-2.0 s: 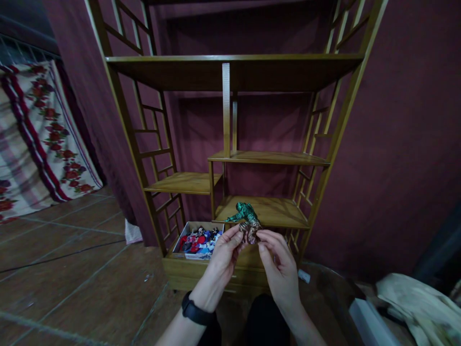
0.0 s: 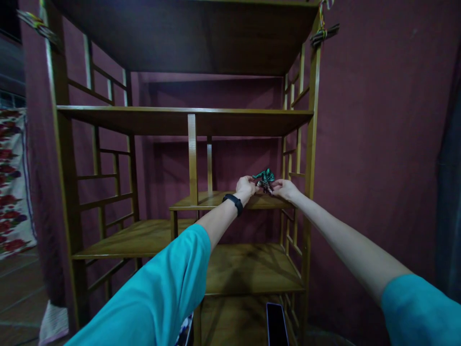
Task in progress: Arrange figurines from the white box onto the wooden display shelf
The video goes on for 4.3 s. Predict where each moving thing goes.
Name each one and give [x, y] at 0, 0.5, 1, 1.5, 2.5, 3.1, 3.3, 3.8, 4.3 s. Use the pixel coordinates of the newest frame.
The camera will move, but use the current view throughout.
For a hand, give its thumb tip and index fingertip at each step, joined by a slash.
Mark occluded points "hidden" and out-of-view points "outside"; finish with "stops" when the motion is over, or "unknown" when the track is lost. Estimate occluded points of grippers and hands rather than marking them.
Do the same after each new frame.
right hand: [272, 195]/[271, 187] [274, 193]/[273, 189] [276, 192]/[274, 190] [274, 195]/[274, 190] [274, 195]/[274, 191] [274, 194]/[275, 191] [277, 189]/[278, 188] [259, 275]/[253, 266] [167, 343]/[162, 345]

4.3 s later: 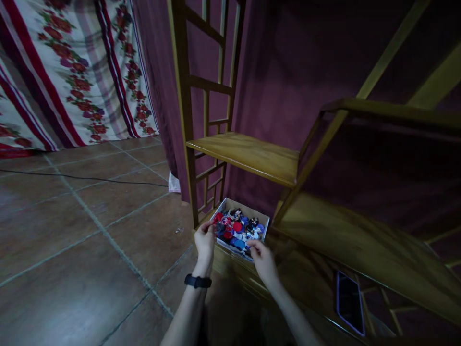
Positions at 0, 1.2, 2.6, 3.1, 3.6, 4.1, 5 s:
clear crystal deer figurine: hidden [233, 222] [299, 302] [298, 305] [291, 325] [300, 320] [310, 288]
left hand: [214, 224]/[214, 221] [224, 228]/[225, 227] outside outside/[286, 325] outside/[297, 343] outside outside/[304, 323]
right hand: [253, 247]/[247, 245] [244, 237]/[241, 240] outside/[309, 323] outside unknown

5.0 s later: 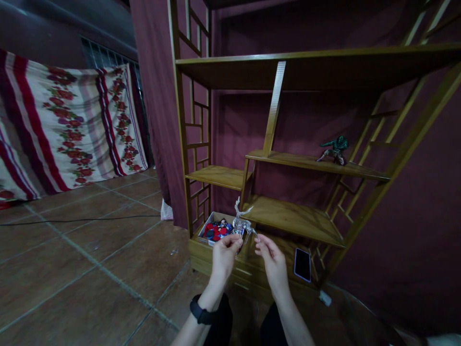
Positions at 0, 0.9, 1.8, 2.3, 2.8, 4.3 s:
clear crystal deer figurine: [241, 223] [266, 224] [256, 220] [257, 218] [260, 211] [274, 205]
left hand: [244, 241]/[242, 238] [254, 252]/[257, 244] [247, 238]/[247, 235] [247, 236]/[246, 230] [257, 227]/[256, 222] [263, 228]/[266, 216]
right hand: [263, 244]/[259, 236] [263, 235]/[259, 232] [265, 241]/[262, 235] [269, 238]/[268, 231] [274, 235]/[271, 227] [279, 225]/[276, 221]

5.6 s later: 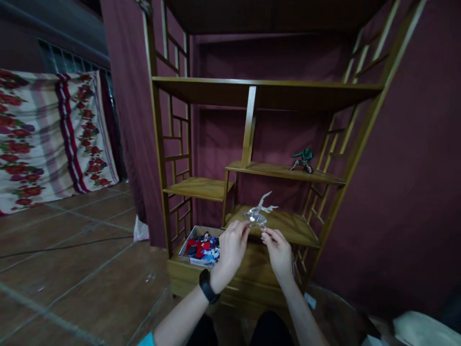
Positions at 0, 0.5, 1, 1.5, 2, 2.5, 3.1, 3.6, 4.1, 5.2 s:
clear crystal deer figurine: [256, 215] [257, 206] [259, 208] [259, 205] [261, 205] [268, 204] [264, 196] [275, 187] [279, 185] [262, 194]
left hand: [249, 230]/[252, 225] [257, 218]/[257, 217] [265, 221]/[264, 220] [261, 220]/[260, 220] [257, 222]/[257, 219] [260, 222]/[261, 218] [260, 213]/[259, 210] [271, 203]/[269, 201] [279, 198]/[276, 196] [268, 212]/[267, 207]
right hand: [267, 235]/[263, 230] [269, 226]/[263, 220] [258, 232]/[254, 221] [275, 224]/[269, 220] [274, 224]/[270, 218] [274, 221]/[270, 218] [279, 215]/[273, 213] [290, 205]/[284, 203] [292, 206]/[287, 202] [273, 216]/[268, 208]

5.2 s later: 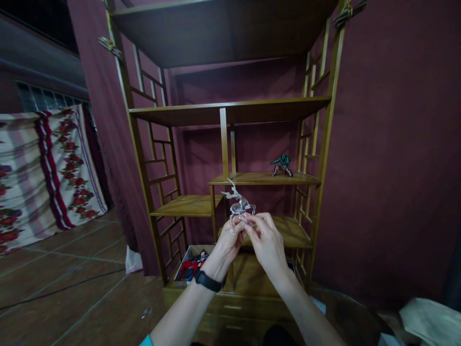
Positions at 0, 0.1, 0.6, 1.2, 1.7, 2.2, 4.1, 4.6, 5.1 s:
clear crystal deer figurine: [240, 206] [240, 206] [241, 209] [241, 209] [242, 210] [249, 208] [253, 212] [259, 216] [264, 218]
left hand: [248, 222]/[248, 217] [248, 224]/[248, 217] [247, 225]/[247, 222] [243, 224]/[242, 223] [241, 226]/[241, 224] [243, 228]/[245, 224] [246, 234]/[246, 227] [257, 238]/[256, 234] [259, 245]/[261, 241]
right hand: [250, 226]/[247, 219] [250, 227]/[246, 222] [252, 228]/[247, 222] [261, 224]/[255, 221] [257, 227]/[253, 224] [258, 226]/[255, 224] [260, 224]/[257, 227] [256, 228]/[254, 230] [258, 230]/[253, 228]

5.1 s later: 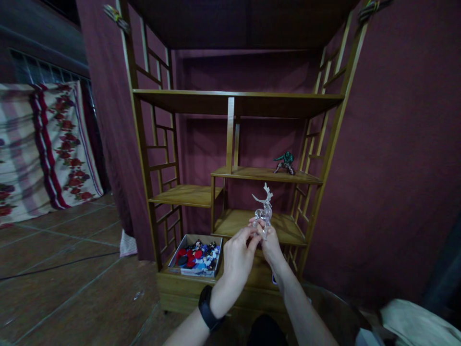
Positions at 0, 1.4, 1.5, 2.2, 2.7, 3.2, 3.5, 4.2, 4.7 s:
clear crystal deer figurine: [264, 212] [246, 207] [245, 207] [252, 213] [257, 215] [252, 204] [253, 199] [263, 155] [256, 151]
left hand: [258, 238]/[260, 235] [244, 224]/[244, 221] [244, 224]/[244, 222] [242, 232]/[244, 228] [245, 232]/[248, 228] [249, 221]/[248, 219] [252, 215]/[251, 214] [259, 167]/[257, 167] [255, 162]/[253, 162]
right hand: [257, 224]/[252, 222] [260, 224]/[255, 221] [258, 225]/[254, 222] [261, 229]/[258, 226] [264, 228]/[261, 225] [266, 222]/[262, 218] [269, 216]/[263, 212] [272, 170]/[270, 169] [265, 162]/[264, 162]

